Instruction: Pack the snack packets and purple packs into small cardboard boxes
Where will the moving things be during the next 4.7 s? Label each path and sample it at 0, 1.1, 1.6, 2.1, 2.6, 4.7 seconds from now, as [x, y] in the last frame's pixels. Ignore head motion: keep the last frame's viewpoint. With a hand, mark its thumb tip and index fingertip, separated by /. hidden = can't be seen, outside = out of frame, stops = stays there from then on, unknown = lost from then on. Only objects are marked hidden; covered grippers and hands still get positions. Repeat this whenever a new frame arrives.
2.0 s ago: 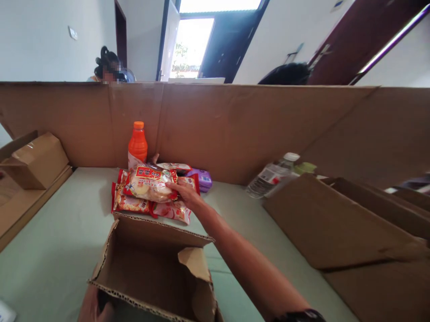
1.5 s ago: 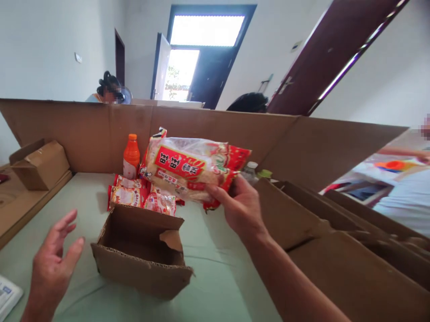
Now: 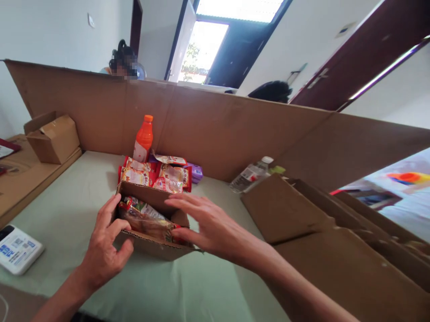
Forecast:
small cardboard box: [153, 225] [157, 222] [158, 221] [159, 218] [155, 218] [3, 175]
large red rice cracker packet: [151, 221] [151, 218] [153, 214] [158, 214] [158, 214] hidden
left hand: [125, 233]/[130, 233] [126, 230]/[132, 226] [120, 223]/[115, 200] [123, 216]/[125, 212] [123, 210]/[119, 185] outside
right hand: [177, 227]/[165, 206] [179, 229]/[174, 237] [185, 213]/[172, 216] [192, 242]/[187, 237] [178, 218]/[183, 190] unknown

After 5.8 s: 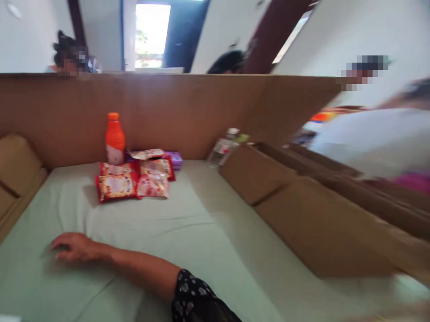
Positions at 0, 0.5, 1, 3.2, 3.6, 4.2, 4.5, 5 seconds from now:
small cardboard box: [322, 228] [322, 228] [261, 252] [152, 247] [149, 259] [155, 261] [157, 267] [153, 259]
red-edged snack packet: [117, 186] [117, 186] [117, 186] [121, 179] [169, 146] [188, 186] [136, 211] [122, 236]
right hand: [59, 259]/[55, 253] [300, 198]/[301, 192] [284, 272]/[277, 268] [126, 178]/[125, 175] [177, 159]/[180, 153] [205, 203]/[221, 206] [156, 222]/[163, 230] [141, 243]/[141, 243]

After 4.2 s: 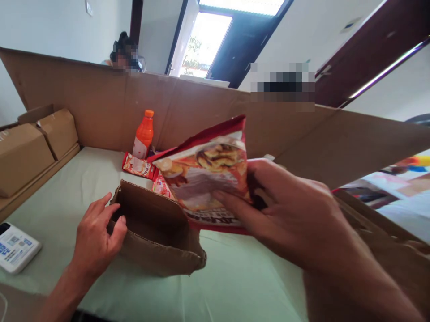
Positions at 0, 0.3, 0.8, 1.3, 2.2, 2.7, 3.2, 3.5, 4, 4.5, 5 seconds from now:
small cardboard box: [156, 231] [156, 236] [155, 228] [155, 222] [156, 233] [151, 225] [152, 226] [160, 231] stops
red-edged snack packet: [205, 177] [150, 190] [128, 212] [151, 224] stops
pink snack packet: [161, 187] [161, 187] [161, 187] [161, 187] [162, 197] [151, 241] [151, 241] [151, 241] [151, 241] hidden hidden
left hand: [121, 214]/[121, 207] [120, 213]/[117, 203] [122, 214]/[118, 202] [122, 221]/[119, 207] [124, 216]/[114, 201] [109, 228]/[99, 200] [112, 230]/[107, 218] [117, 248]/[115, 256] [115, 247]/[126, 248] [124, 223]/[122, 203] [127, 219]/[126, 189]
right hand: [217, 188]/[231, 192] [167, 198]/[172, 206] [145, 219]/[144, 221] [177, 179]/[175, 179] [180, 193]/[180, 204] [186, 214]/[176, 214] [183, 255]/[182, 231] [208, 257]/[199, 234] [203, 248]/[186, 237] [193, 238]/[197, 203] [197, 245]/[201, 213]

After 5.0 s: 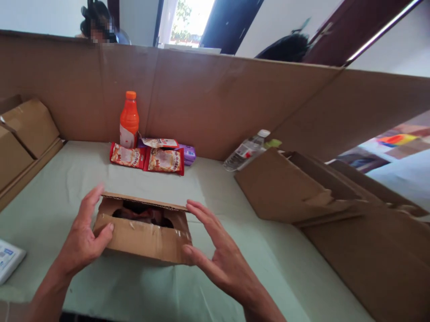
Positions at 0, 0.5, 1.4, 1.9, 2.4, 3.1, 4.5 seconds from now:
small cardboard box: [143, 229] [141, 231] [84, 202] [63, 155] [59, 143] hidden [55, 140]
small cardboard box: [286, 186] [286, 186] [286, 186] [286, 186] [286, 186] [286, 186] [157, 216]
left hand: [108, 220]/[103, 188] [103, 225]/[112, 216] [86, 221]/[67, 209] [67, 164]/[50, 157] [63, 158]/[37, 151] [115, 196]/[112, 186] [125, 238]/[110, 183]
right hand: [183, 239]/[186, 204] [177, 257]/[171, 223] [119, 175]/[116, 166] [77, 170]/[82, 163] [70, 166]/[75, 157] [150, 207]/[149, 199] [196, 241]/[194, 245]

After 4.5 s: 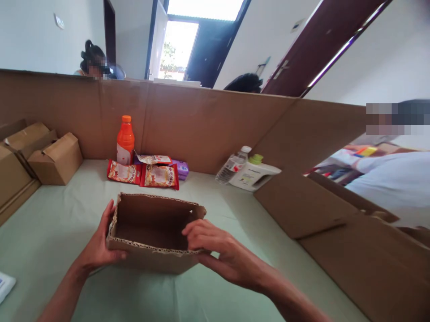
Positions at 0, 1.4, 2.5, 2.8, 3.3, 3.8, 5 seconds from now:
small cardboard box: [156, 233] [156, 235] [164, 233] [162, 235] [167, 235] [167, 231] [164, 236]
white and red snack pouch: [153, 159] [201, 167] [160, 236] [160, 236] [160, 236] [160, 236] hidden
left hand: [125, 256]/[109, 200] [123, 257]/[109, 204] [127, 263]/[117, 214] [122, 251]/[120, 226] [122, 245]/[121, 226] [123, 244]/[130, 231] [128, 237]/[130, 220]
right hand: [193, 256]/[193, 262] [205, 191]/[199, 197] [236, 267]/[219, 233] [213, 272]/[200, 233] [212, 227]/[195, 217] [211, 222]/[201, 210] [193, 272]/[183, 224]

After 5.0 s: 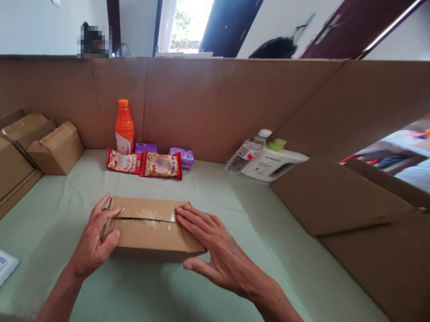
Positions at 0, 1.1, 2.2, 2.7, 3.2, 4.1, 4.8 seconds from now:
small cardboard box: [151, 228] [37, 206] hidden hidden [46, 176] stops
small cardboard box: [383, 268] [383, 268] [383, 268] outside [241, 271] [147, 201] [162, 207]
red-edged snack packet: [161, 165] [161, 165] [161, 165] [161, 165] [161, 165] [161, 165] [178, 170]
left hand: [117, 227]/[121, 210] [29, 219]/[8, 211] [117, 227]/[111, 212] unknown
right hand: [180, 264]/[174, 216] [70, 196]/[62, 177] [143, 243]/[139, 231] outside [219, 258]/[223, 268] [183, 204]/[174, 209] [188, 177]/[188, 179]

